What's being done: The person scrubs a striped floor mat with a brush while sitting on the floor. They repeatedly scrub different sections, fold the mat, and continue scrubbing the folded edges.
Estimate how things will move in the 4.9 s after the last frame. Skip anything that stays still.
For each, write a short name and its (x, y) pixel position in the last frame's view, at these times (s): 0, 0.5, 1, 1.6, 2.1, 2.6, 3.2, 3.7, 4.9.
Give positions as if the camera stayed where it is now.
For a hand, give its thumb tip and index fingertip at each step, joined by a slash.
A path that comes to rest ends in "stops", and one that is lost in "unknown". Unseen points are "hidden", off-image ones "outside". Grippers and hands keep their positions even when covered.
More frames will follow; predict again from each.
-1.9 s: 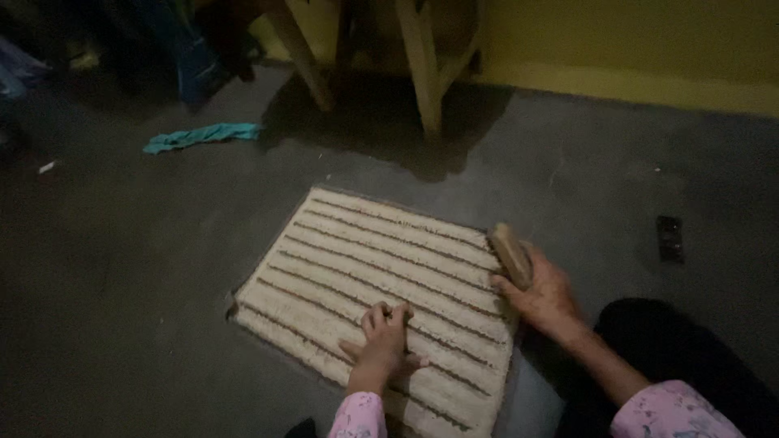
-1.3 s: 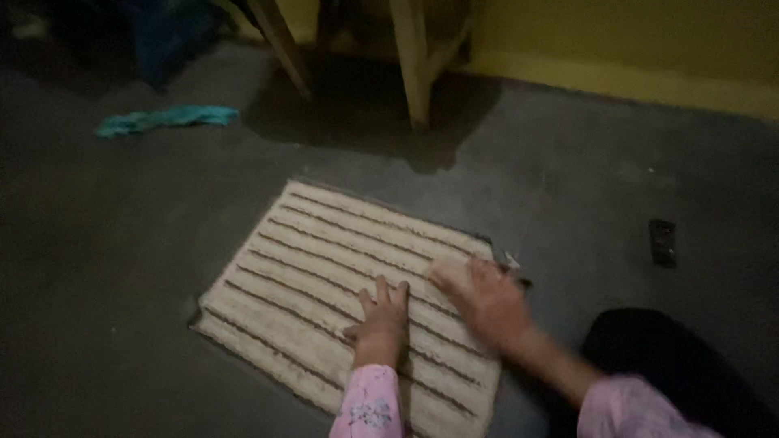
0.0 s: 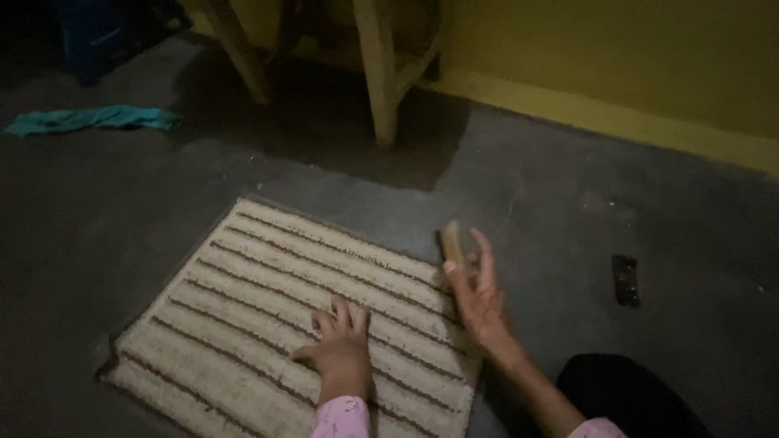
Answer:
wooden scrub brush: (455, 253) (389, 312) (378, 299) (414, 241) (387, 296) (400, 305) (381, 338) (405, 323) (432, 307)
left hand: (357, 380)/(366, 307) (353, 375)/(352, 304) (340, 367)/(355, 302) (349, 398)/(356, 309) (340, 392)/(349, 303) (329, 364)/(341, 292) (359, 421)/(346, 289) (360, 426)/(346, 296) (398, 263)/(390, 263)
right hand: (452, 262)/(476, 230) (395, 331)/(385, 292) (388, 293)/(370, 272) (411, 272)/(396, 238) (384, 316)/(372, 286) (408, 336)/(391, 308) (395, 361)/(372, 338) (408, 302)/(398, 290) (460, 283)/(469, 255)

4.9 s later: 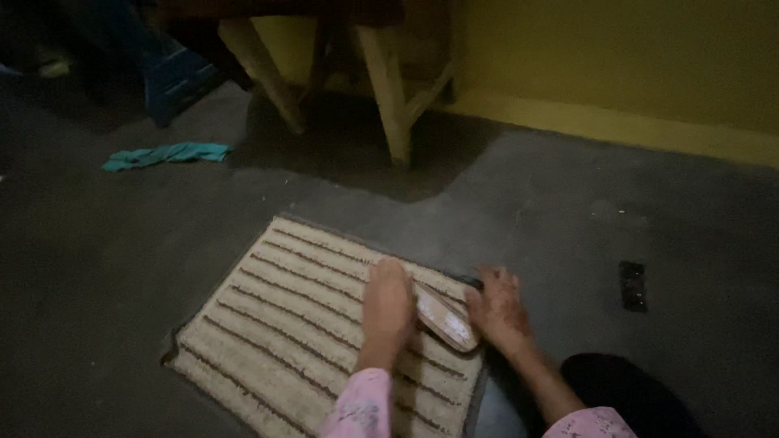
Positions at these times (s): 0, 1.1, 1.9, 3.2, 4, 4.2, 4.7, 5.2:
wooden scrub brush: (441, 316) (425, 315) (503, 336) (480, 306) (483, 293) (437, 252) (480, 278) (475, 294)
beige striped floor mat: (331, 338) (341, 330) (338, 333) (340, 348) (338, 331) (340, 327) (340, 324) (342, 330)
left hand: (408, 276)/(401, 276) (451, 305)/(414, 289) (489, 352)/(520, 319) (487, 327)/(466, 290) (483, 314)/(472, 275) (434, 273)/(425, 260) (474, 295)/(477, 257) (475, 318)/(462, 277)
right hand: (470, 293)/(479, 267) (507, 294)/(507, 289) (508, 294)/(523, 286) (501, 289)/(505, 284) (505, 286)/(506, 298) (502, 287)/(505, 298) (506, 284)/(510, 301) (501, 280)/(504, 291)

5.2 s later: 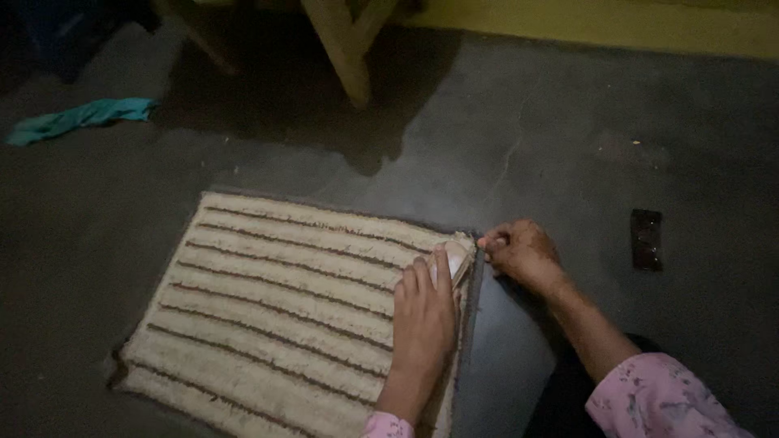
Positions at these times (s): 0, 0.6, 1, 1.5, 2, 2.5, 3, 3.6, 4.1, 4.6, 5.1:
wooden scrub brush: (450, 263) (480, 280) (540, 271) (479, 252) (478, 278) (467, 283) (476, 298) (473, 324) (468, 301) (491, 226) (466, 256)
beige striped floor mat: (307, 316) (286, 319) (302, 320) (290, 326) (289, 321) (290, 326) (295, 320) (291, 321) (286, 320) (290, 314) (285, 320)
left hand: (452, 289)/(435, 244) (458, 264)/(469, 249) (465, 319)/(436, 250) (469, 322)/(439, 256) (464, 328)/(442, 260) (457, 330)/(443, 262) (454, 337)/(438, 261) (455, 334)/(437, 261) (454, 340)/(441, 263) (455, 339)/(435, 262) (454, 341)/(430, 262)
right hand: (481, 239)/(486, 249) (493, 257)/(475, 261) (548, 274)/(566, 250) (467, 278)/(479, 240) (469, 317)/(467, 270) (454, 317)/(455, 268) (458, 328)/(466, 275) (458, 356)/(459, 298) (448, 330)/(450, 283) (493, 250)/(473, 210) (463, 280)/(444, 246)

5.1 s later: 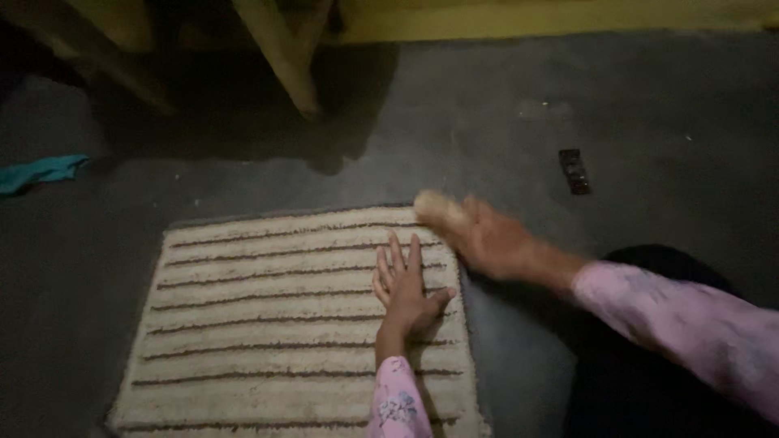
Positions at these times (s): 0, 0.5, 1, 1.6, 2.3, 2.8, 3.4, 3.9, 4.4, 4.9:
wooden scrub brush: (444, 217) (459, 212) (469, 189) (467, 164) (472, 204) (439, 236) (414, 259) (352, 306) (296, 337) (301, 347)
beige striped floor mat: (292, 326) (297, 321) (304, 323) (292, 324) (307, 323) (319, 333) stops
left hand: (454, 299)/(412, 237) (453, 294)/(411, 233) (466, 323)/(412, 233) (466, 335)/(411, 237) (469, 333)/(408, 241) (425, 335)/(384, 276) (337, 392)/(304, 364) (331, 413)/(246, 388) (324, 421)/(236, 393) (255, 404)/(247, 397)
right hand: (447, 238)/(422, 213) (469, 247)/(441, 221) (468, 216)/(448, 194) (462, 180)/(447, 149) (477, 230)/(469, 185) (447, 258)/(436, 219) (414, 290)/(403, 254) (343, 344)/(328, 317) (291, 383)/(268, 350) (304, 386)/(302, 349)

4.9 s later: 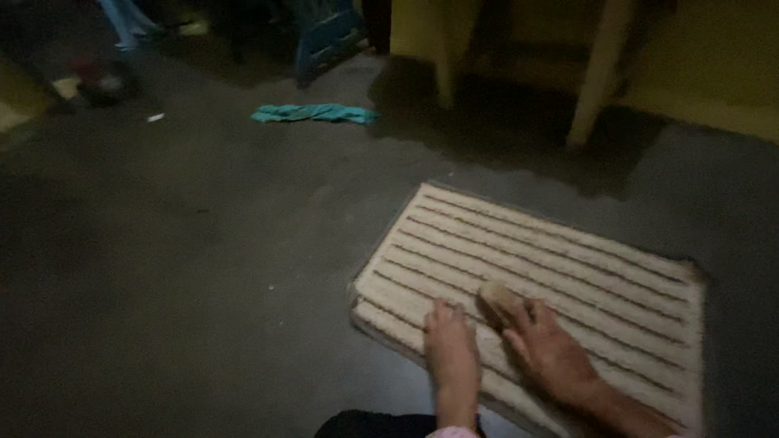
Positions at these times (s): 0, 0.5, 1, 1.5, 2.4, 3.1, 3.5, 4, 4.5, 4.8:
wooden scrub brush: (503, 307) (516, 304) (521, 304) (500, 295) (507, 298) (552, 295) (552, 295) (552, 295) (541, 270) (541, 269)
left hand: (470, 319)/(459, 311) (463, 313)/(466, 308) (446, 304)/(451, 305) (459, 303)/(462, 303) (467, 297)/(471, 301) (611, 318)/(606, 309) (602, 296)/(585, 274) (517, 306)/(492, 272) (487, 342)/(463, 285) (491, 342)/(441, 284)
right hand: (509, 334)/(515, 306) (517, 323)/(523, 290) (516, 327)/(526, 290) (469, 320)/(482, 284) (477, 319)/(483, 276) (620, 320)/(605, 297) outside (571, 330)/(571, 296) (511, 291)/(526, 260) (531, 296)/(517, 263)

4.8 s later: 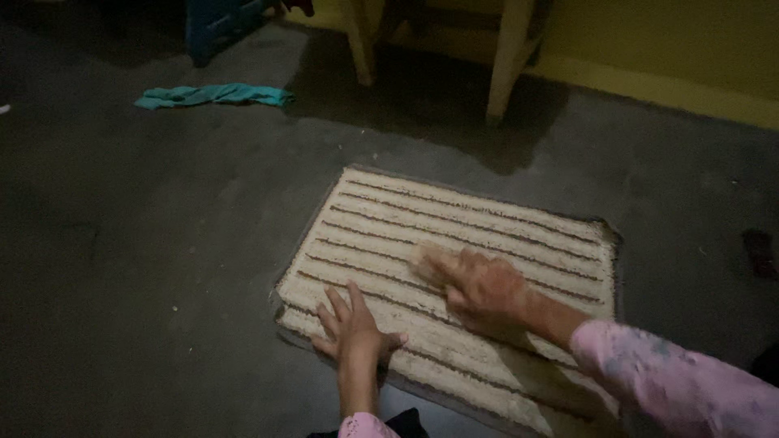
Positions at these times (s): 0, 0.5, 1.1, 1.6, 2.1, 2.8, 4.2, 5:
wooden scrub brush: (438, 266) (394, 266) (614, 194) (690, 221) hidden hidden (378, 182) (338, 169)
left hand: (408, 339)/(351, 285) (392, 332)/(357, 273) (393, 304)/(377, 276) (495, 334)/(456, 269) (452, 205)/(465, 66) (421, 140)/(403, 85) (338, 249)/(333, 228) (321, 251)/(323, 255)
right hand: (442, 285)/(425, 251) (394, 286)/(398, 238) (605, 196)/(628, 181) (626, 219)/(624, 179) unknown

